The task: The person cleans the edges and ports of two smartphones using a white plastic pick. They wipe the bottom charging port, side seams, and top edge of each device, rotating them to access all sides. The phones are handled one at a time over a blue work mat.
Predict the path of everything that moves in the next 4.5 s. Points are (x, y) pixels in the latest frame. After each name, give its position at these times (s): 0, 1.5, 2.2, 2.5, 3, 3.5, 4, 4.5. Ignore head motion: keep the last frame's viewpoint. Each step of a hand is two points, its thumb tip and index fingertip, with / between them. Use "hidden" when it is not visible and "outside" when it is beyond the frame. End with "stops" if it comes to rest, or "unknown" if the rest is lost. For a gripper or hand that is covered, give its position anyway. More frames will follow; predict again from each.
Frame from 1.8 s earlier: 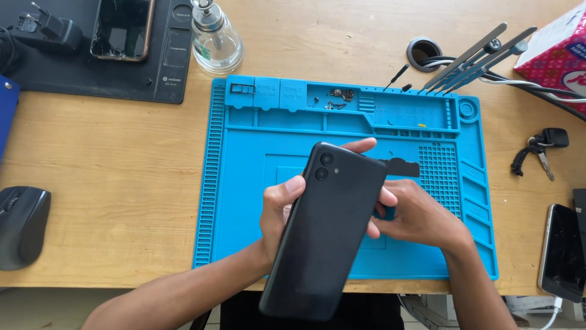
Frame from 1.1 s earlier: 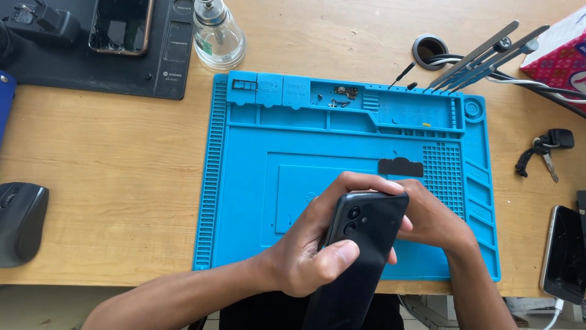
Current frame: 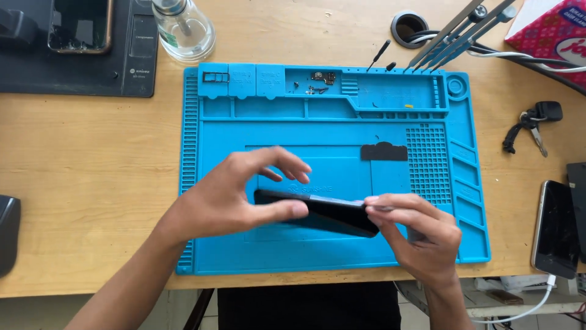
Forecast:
black smartphone: (317, 213) (310, 230) (311, 232) (316, 233) (313, 232) (311, 231) (311, 232) (315, 236)
white plastic pick: (383, 208) (370, 198) (369, 199) (366, 199) (364, 198) (364, 198) (366, 209) (372, 218)
left hand: (305, 213)/(311, 175) (313, 267)/(335, 196) (317, 264)/(335, 198) (320, 269)/(334, 199) (318, 266)/(334, 199) (315, 267)/(334, 198) (314, 267)/(332, 201) (314, 263)/(335, 211)
right hand: (370, 215)/(372, 213) (376, 204)/(375, 196) (373, 209)/(368, 204) (372, 210)/(367, 206) (372, 208)/(365, 205) (370, 207)/(366, 204) (372, 217)/(369, 214) (378, 230)/(374, 222)

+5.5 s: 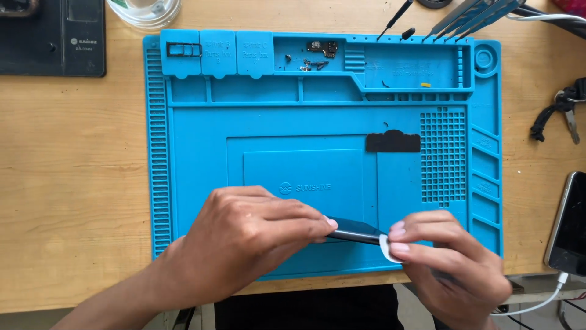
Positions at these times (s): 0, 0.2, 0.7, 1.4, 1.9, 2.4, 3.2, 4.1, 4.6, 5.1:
white plastic pick: (388, 248) (378, 246) (379, 245) (378, 245) hidden hidden (363, 256) (361, 263) (361, 262) (360, 257)
left hand: (322, 237)/(333, 232) (323, 237)/(335, 228) (328, 239)/(338, 230) (363, 251)/(365, 247) (365, 245)/(361, 249) (361, 250)/(364, 254) (354, 251)/(354, 257) (358, 267)/(344, 267) (364, 290)/(347, 276) (354, 288)/(363, 270)
right hand: (389, 251)/(394, 246) (385, 248)/(386, 242) (379, 242)/(384, 244) (379, 241)/(379, 242) (379, 242)/(376, 242) (375, 249)/(376, 247) (369, 259)/(368, 251) (371, 280)/(367, 275) (368, 282)/(369, 279) (363, 273)/(365, 274)

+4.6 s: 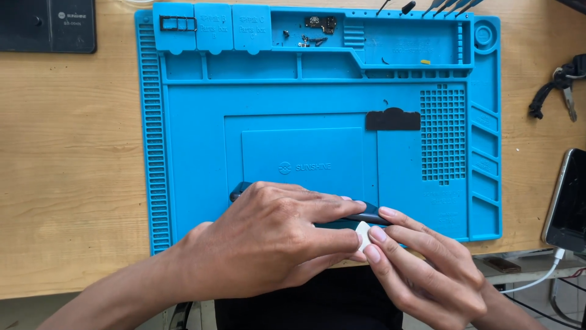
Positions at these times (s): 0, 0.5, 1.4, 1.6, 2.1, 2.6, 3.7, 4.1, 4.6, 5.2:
black smartphone: (311, 208) (311, 208) (313, 206) (313, 206) (314, 206) (317, 208) (314, 197) (316, 159) (350, 154) (352, 201)
white plastic pick: (363, 236) (362, 231) (365, 227) (364, 227) (365, 232) (366, 231) (414, 196) (362, 204) (404, 187) (387, 215)
left hand: (366, 261)/(349, 248) (356, 260)/(365, 243) (363, 253)/(358, 243) (362, 255)/(358, 243) (368, 256)/(361, 245) (371, 255)/(365, 245) (285, 196)/(293, 188) (324, 157)/(305, 104) (336, 196)/(333, 112) (345, 209)/(362, 187)
right hand: (370, 256)/(370, 253) (364, 248)/(366, 249) (365, 242)/(371, 243) (363, 243)/(369, 244) (370, 239)/(374, 236) (365, 239)/(376, 231) (428, 204)/(424, 193) (340, 230)/(364, 189) (390, 219)/(419, 176) (395, 221)/(399, 220)

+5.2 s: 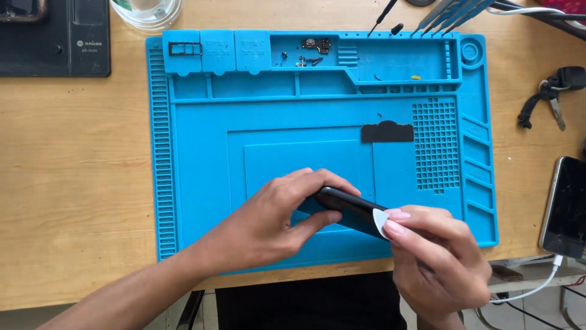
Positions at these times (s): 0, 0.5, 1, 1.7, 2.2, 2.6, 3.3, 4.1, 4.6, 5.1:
black smartphone: (348, 211) (350, 219) (349, 215) (332, 212) (333, 221) (332, 224) (315, 233) (356, 235) (350, 232) (344, 242)
white plastic pick: (382, 223) (375, 224) (366, 215) (349, 211) hidden hidden (335, 248) (408, 246) (404, 244) (402, 247)
left hand: (341, 218)/(357, 197) (342, 224)/(357, 211) (338, 218)/(356, 208) (332, 230)/(344, 202) (332, 217)/(341, 215) (328, 220)/(338, 218) (330, 273)/(333, 235) (337, 238)/(354, 221) (339, 240)/(353, 223) (394, 248)/(394, 243)
right hand: (389, 228)/(393, 228) (385, 223)/(387, 222) (374, 218)/(376, 218) (362, 209)/(355, 212) (355, 213)/(352, 217) (351, 220)/(348, 221) (341, 269)/(342, 255) (409, 245)/(410, 240) stops

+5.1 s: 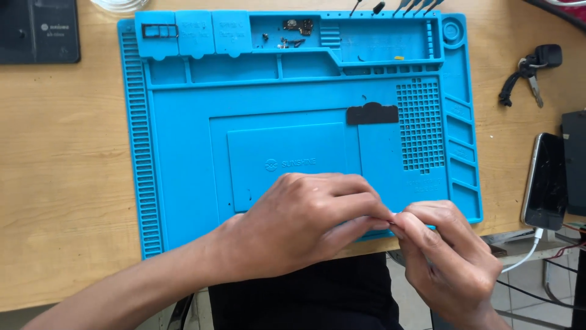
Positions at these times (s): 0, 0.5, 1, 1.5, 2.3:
black smartphone: (334, 220) (334, 214) (333, 212) (336, 212) (336, 208)
white plastic pick: (393, 223) (396, 212) (390, 226) (384, 222) (380, 220)
left hand: (384, 222)/(384, 218) (388, 214)/(387, 216) (386, 221)/(381, 226) (390, 256)/(387, 230) (395, 249)/(378, 242)
right hand: (397, 222)/(397, 218) (399, 214)/(399, 216) (397, 226)/(393, 222) (384, 237)/(383, 224) (380, 234)/(386, 223)

